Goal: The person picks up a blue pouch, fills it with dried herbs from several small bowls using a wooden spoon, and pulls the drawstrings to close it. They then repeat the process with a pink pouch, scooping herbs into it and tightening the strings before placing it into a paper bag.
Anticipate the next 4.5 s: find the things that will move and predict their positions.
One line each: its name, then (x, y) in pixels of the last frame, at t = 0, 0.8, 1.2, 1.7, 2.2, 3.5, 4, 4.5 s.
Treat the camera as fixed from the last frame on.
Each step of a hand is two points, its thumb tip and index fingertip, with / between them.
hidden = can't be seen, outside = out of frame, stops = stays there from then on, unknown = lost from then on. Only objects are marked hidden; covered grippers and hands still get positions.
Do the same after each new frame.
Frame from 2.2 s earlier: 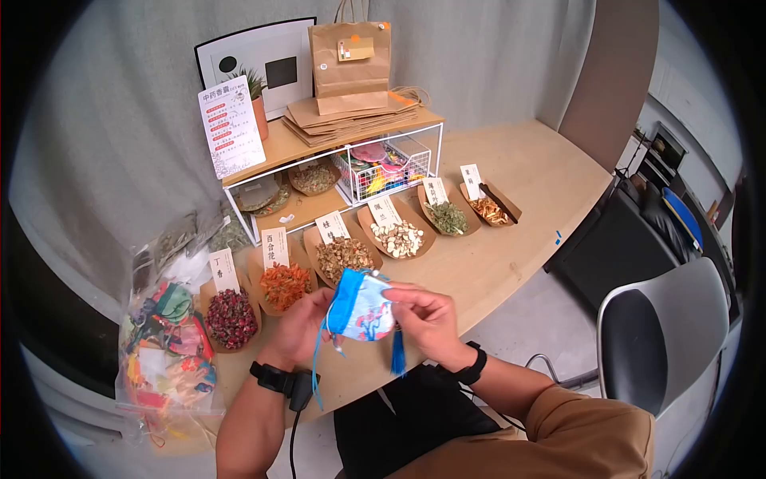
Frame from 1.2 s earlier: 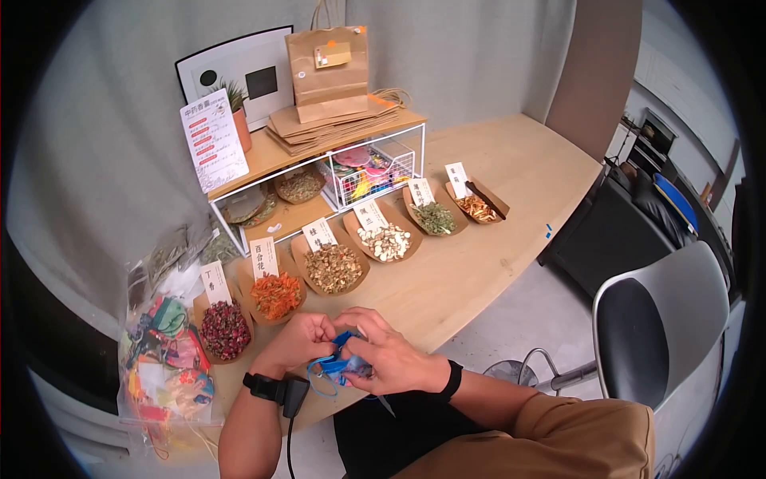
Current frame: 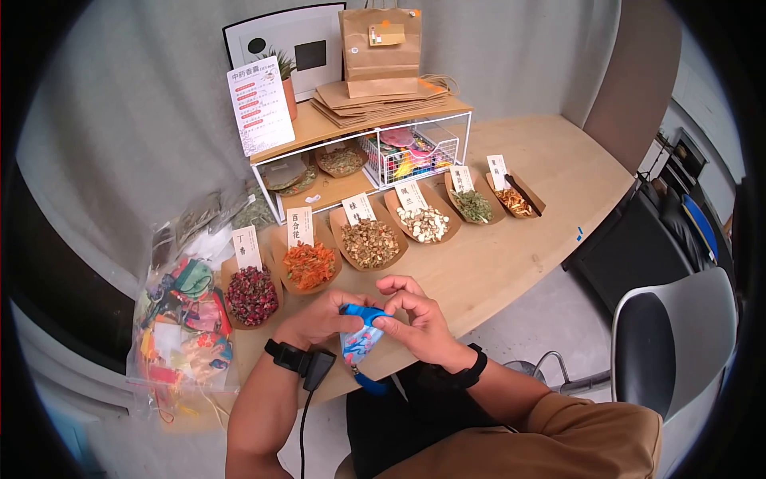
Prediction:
blue drawstring pouch with tassel: (359, 333) (379, 307) (390, 310) (385, 314) (376, 313) (363, 317) (361, 309) (363, 306)
left hand: (362, 327)/(377, 321) (371, 341)/(376, 286) (373, 329)/(380, 290) (329, 268)/(329, 272) (359, 360)/(388, 297) (355, 357)/(376, 301) (361, 350)/(368, 307) (360, 349)/(366, 305)
right hand: (376, 324)/(383, 318) (396, 328)/(395, 323) (399, 327)/(394, 318) (394, 332)/(389, 324) (379, 339)/(382, 322) (381, 340)/(363, 330) (471, 205)/(472, 203) (485, 214)/(484, 212)

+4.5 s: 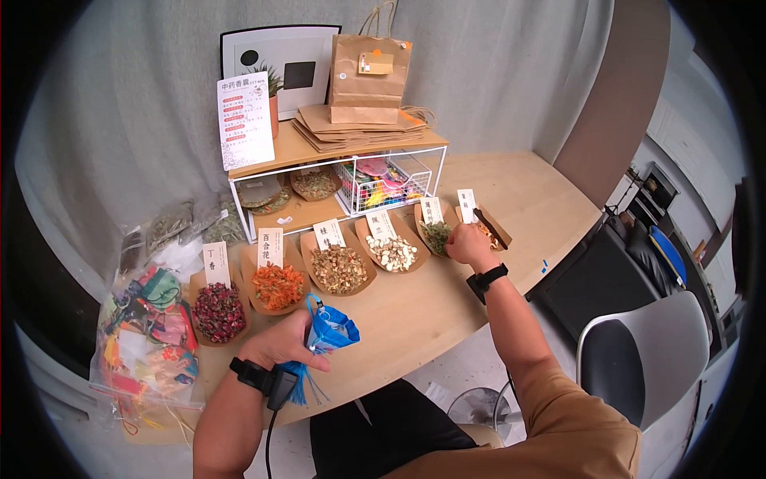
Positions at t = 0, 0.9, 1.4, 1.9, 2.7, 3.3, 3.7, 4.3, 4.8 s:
blue drawstring pouch with tassel: (332, 331) (331, 330) (331, 329) (331, 329) (330, 325) (318, 313) (329, 311) stops
small light wooden spoon: hidden hidden hidden hidden (461, 203) (377, 196) (398, 205) (382, 229) (380, 226)
left hand: (329, 372)/(334, 329) (331, 371)/(334, 334) (330, 370)/(335, 333) (331, 368)/(334, 331) (332, 363)/(333, 328) (330, 345)/(340, 312) (347, 342)/(349, 307) (354, 338)/(362, 305) (352, 344)/(359, 312)
right hand: (453, 245)/(452, 244) (459, 243)/(459, 240) (464, 237)/(464, 237) (462, 226)/(461, 222) (478, 203)/(472, 211) (404, 192)/(406, 205) (418, 198)/(430, 210) (399, 213)/(412, 221) (399, 211)/(412, 220)

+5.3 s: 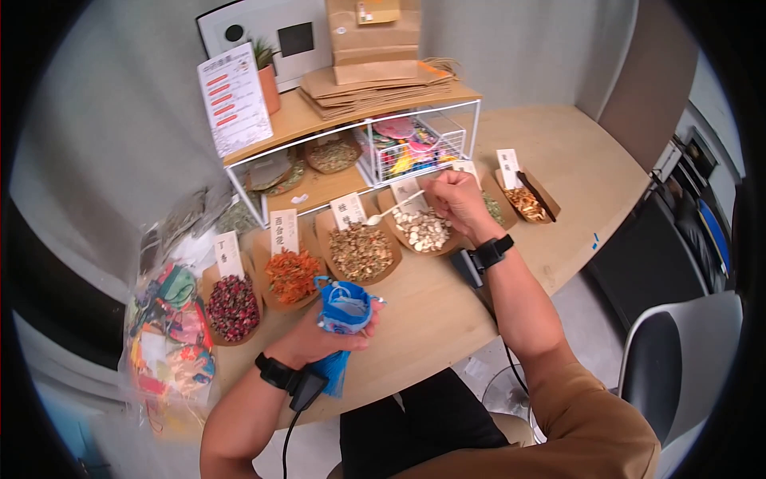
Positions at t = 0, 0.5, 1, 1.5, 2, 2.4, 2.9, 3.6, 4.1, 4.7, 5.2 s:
small light wooden spoon: (402, 202) (388, 224) (386, 221) (384, 219) (376, 255) (393, 204) (385, 221) (386, 222) (387, 219) (380, 227) (373, 230)
left hand: (367, 347)/(377, 308) (368, 345)/(376, 305) (364, 341)/(372, 300) stops
right hand: (425, 183)/(440, 192) (404, 206)/(419, 215) (407, 202)/(421, 213) (409, 197)/(422, 209) (405, 225)/(411, 229) (419, 186)/(429, 196) (406, 205)/(417, 214) (406, 205)/(423, 213) (408, 203)/(423, 211) (409, 201)/(420, 214) (407, 203)/(416, 213)

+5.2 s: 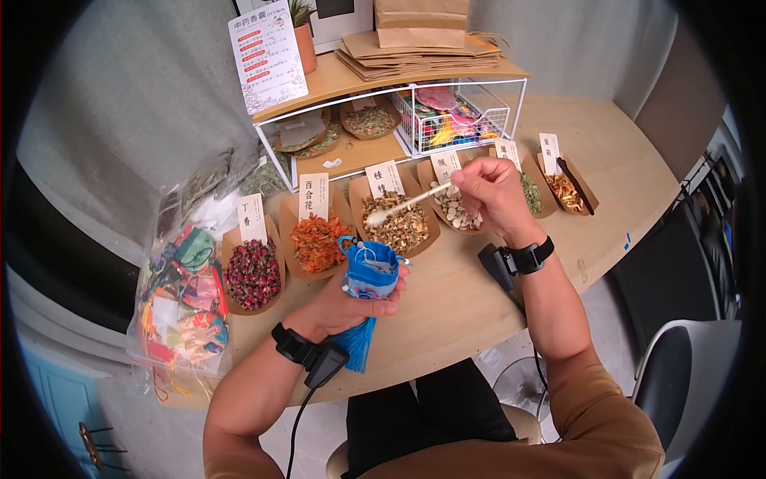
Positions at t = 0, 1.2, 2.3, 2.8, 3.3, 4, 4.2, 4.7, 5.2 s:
small light wooden spoon: (415, 200) (426, 194) (439, 184) (424, 201) (424, 195) (412, 222) (417, 208) (428, 184) (433, 183)
right hand: (455, 175)/(463, 186) (452, 176)/(466, 185) (464, 165)/(472, 177) (447, 186)/(457, 194) (448, 177)/(466, 187) (446, 192)/(454, 200) (452, 179)/(460, 189) (462, 165)/(472, 177) (467, 162)/(478, 174)

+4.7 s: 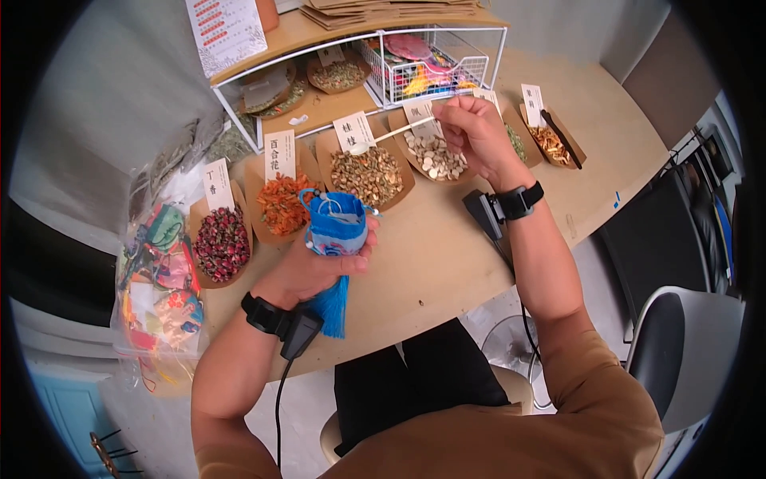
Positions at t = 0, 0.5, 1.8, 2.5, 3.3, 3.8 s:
small light wooden spoon: (399, 131) (404, 129) (401, 146) (381, 164) (402, 151) (400, 153)
right hand: (436, 109)/(448, 122) (441, 106)/(454, 118) (424, 124)/(443, 133) (419, 130)/(425, 139) (427, 127)/(438, 137) (421, 133)/(439, 144)

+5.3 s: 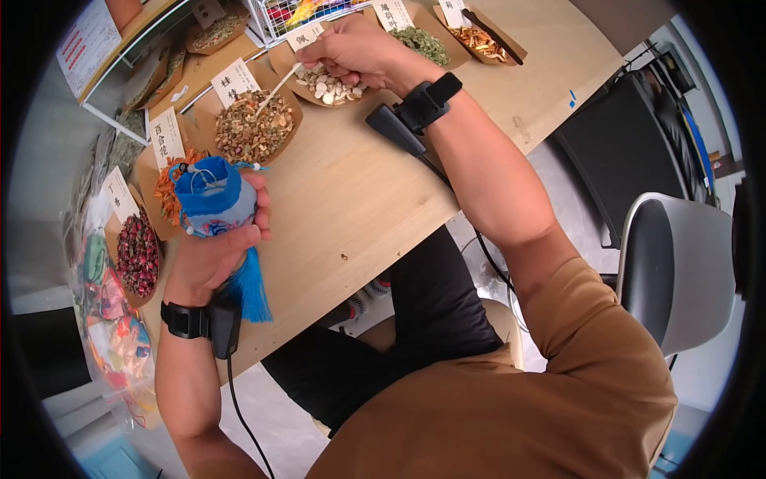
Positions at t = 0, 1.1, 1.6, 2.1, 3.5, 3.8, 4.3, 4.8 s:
small light wooden spoon: (279, 86) (246, 89) (275, 57) (276, 88) (237, 116) (243, 82) (280, 83) (274, 87)
right hand: (301, 54)/(310, 67) (278, 38)/(300, 54) (308, 21)/(332, 38) (299, 57)/(319, 65) (274, 55)/(290, 66) (283, 29)/(302, 44) (302, 52)/(319, 63) (299, 53)/(318, 61)

